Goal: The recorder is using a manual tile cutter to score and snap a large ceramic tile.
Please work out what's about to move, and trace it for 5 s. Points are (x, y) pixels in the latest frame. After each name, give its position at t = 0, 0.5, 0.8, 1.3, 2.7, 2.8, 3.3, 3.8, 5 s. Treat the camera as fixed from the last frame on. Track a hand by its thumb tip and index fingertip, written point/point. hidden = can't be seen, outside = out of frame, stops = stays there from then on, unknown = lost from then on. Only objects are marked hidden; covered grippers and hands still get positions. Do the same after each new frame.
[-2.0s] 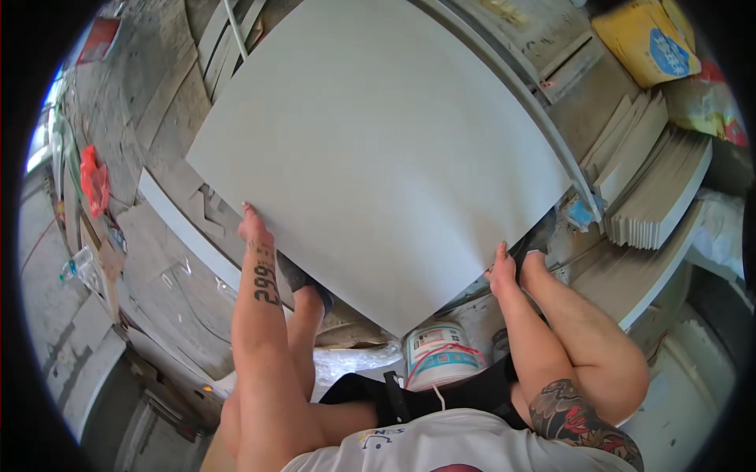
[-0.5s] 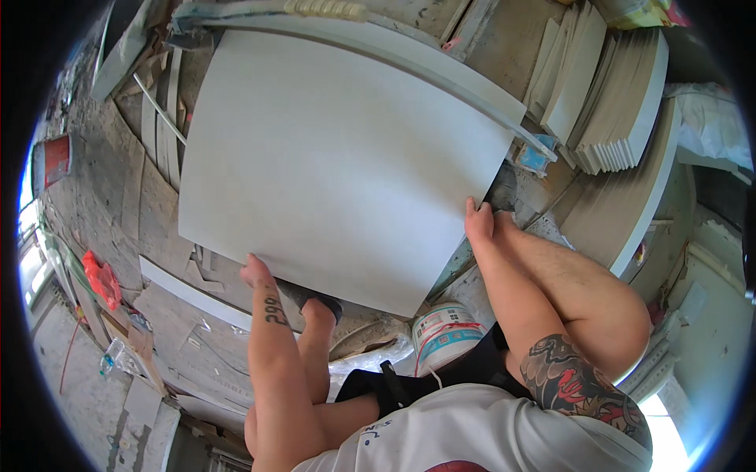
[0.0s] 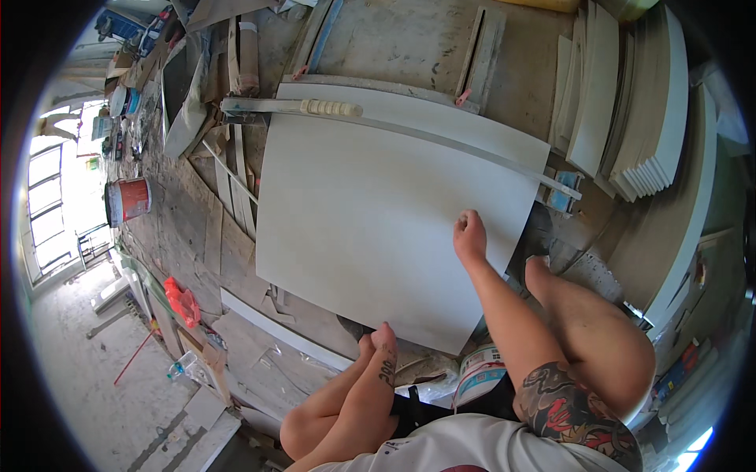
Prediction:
large light-gray ceramic tile: (384, 210) (411, 209) (413, 211) (404, 218) (409, 215) (413, 210) (413, 204) (414, 204) (418, 208)
tile cutter lever handle: (295, 106) (295, 106) (295, 106) (295, 106) (336, 89) (352, 91) (512, 151) (616, 200) (634, 211)
right hand: (460, 220)/(462, 217) (523, 254)/(532, 258) (519, 260)/(526, 268) (521, 249)/(530, 259) (383, 104)/(381, 87) (409, 100)/(412, 87) (623, 198)/(621, 167) (683, 251)/(691, 235) (691, 265)/(696, 251)

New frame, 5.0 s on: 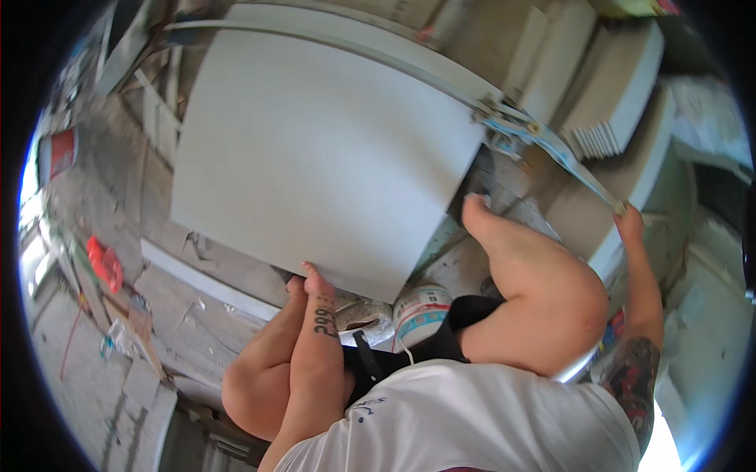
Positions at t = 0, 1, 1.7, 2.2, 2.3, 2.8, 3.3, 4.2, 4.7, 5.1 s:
large light-gray ceramic tile: (321, 142) (307, 154) (295, 160) (301, 157) (305, 157) (296, 160) (303, 152) (345, 156) (352, 153) (358, 152)
tile cutter lever handle: (561, 157) (362, 29) outside (279, 6) (281, 9) (275, 10) (268, 1) (247, 14) stops
left hand: (303, 260)/(314, 264) (310, 257)/(325, 267) (315, 259)/(328, 272) (313, 259)/(327, 269) (317, 259)/(331, 268) (318, 256)/(332, 264) (314, 264)/(327, 267) (372, 276)/(364, 272) stops
right hand: (617, 215)/(622, 204) (450, 66)/(459, 45) (304, 22)/(325, 11) (301, 24)/outside (287, 16)/outside (310, 18)/outside (288, 13)/outside (448, 93)/(459, 78) (443, 93)/(452, 78) (445, 92)/(454, 74)

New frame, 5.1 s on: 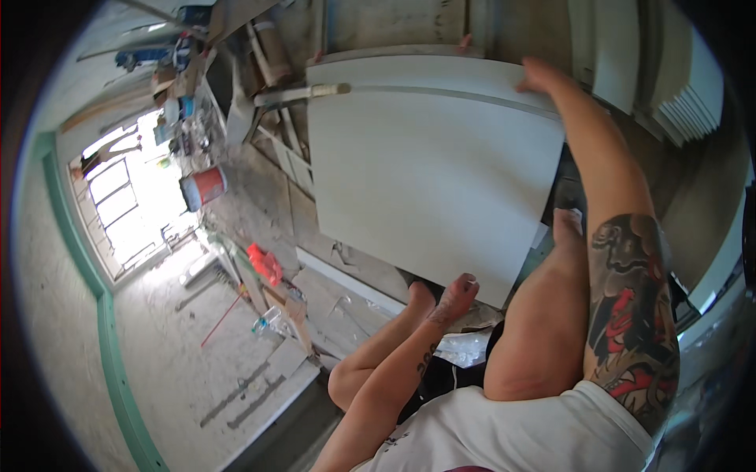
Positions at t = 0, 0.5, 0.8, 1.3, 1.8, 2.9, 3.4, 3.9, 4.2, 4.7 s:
large light-gray ceramic tile: (431, 183) (403, 193) (406, 193) (427, 186) (424, 184) (416, 187) (403, 223) stops
narrow light-gray tile strip: (425, 72) (426, 64) (421, 70) (422, 76) (416, 75) (471, 38) (690, 196) (735, 230) (733, 198) hidden
left hand: (474, 284)/(471, 280) (484, 252)/(479, 244) (488, 256)/(484, 250) (488, 254)/(484, 251) (482, 261)/(479, 258) (471, 289)/(472, 286) (462, 258)/(462, 255) (462, 282)/(462, 277) (451, 290)/(450, 288) (468, 308)/(467, 299)
right hand: (519, 91)/(524, 67) (513, 83)/(513, 57) (517, 87)/(521, 63) (510, 90)/(518, 70) (507, 81)/(515, 71) (536, 7)/(574, 21) (688, 350)/(679, 349) (699, 330)/(687, 328) (704, 304)/(691, 302) (725, 232)/(713, 234)

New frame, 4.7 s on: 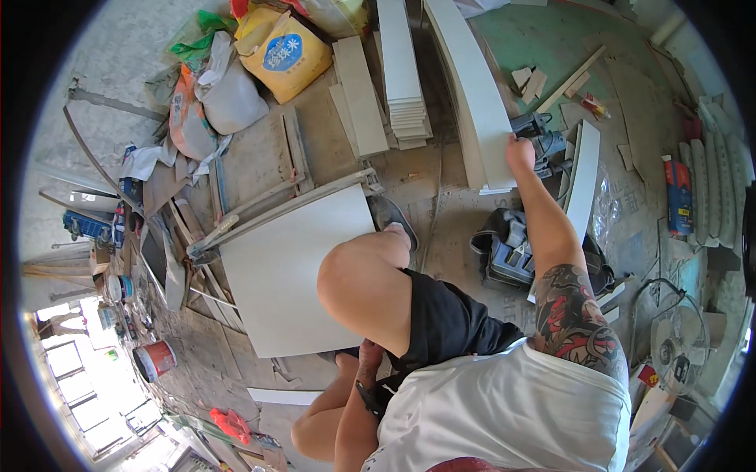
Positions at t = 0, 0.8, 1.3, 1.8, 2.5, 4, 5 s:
left hand: (387, 342)/(385, 339) (386, 336)/(382, 329) (387, 330)/(385, 329) (387, 333)/(386, 334) (390, 334)/(389, 335) (394, 332)/(391, 332) (392, 325)/(391, 325)
right hand: (511, 133)/(514, 146) (516, 128)/(524, 140) (483, 158)/(518, 146) (489, 159)/(527, 143) (490, 158)/(527, 143) (489, 164)/(512, 146) (462, 140)/(472, 127)

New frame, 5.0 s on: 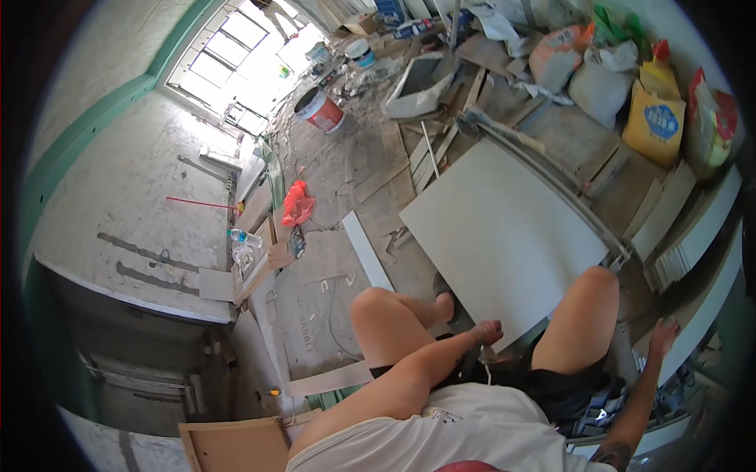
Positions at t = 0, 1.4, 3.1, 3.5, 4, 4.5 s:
left hand: (502, 333)/(498, 331) (501, 308)/(503, 297) (487, 318)/(500, 313) (487, 316)/(493, 308) (499, 312)/(499, 301) (504, 323)/(507, 308)
right hand: (668, 319)/(678, 321) (557, 252)/(559, 238) unknown

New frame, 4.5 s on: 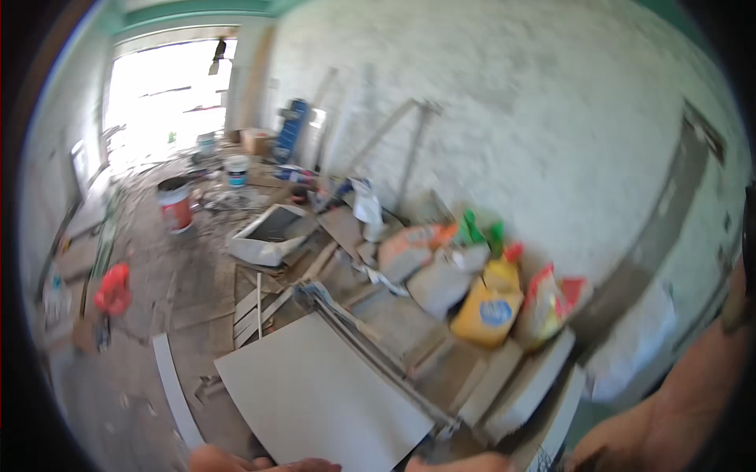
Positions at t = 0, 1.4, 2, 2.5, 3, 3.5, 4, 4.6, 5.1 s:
left hand: outside/(337, 471) outside/(327, 469) (301, 438)/(299, 429) (265, 428)/(256, 430) (251, 421)/(240, 433) (253, 415)/(245, 427) (258, 409)/(251, 420) (261, 405)/(248, 418) (265, 401)/(253, 415)
right hand: (676, 222)/(674, 165) outside outside outside (393, 471)/outside (395, 470)/outside (398, 465)/outside (400, 455)/(398, 470) (405, 451)/(401, 466)

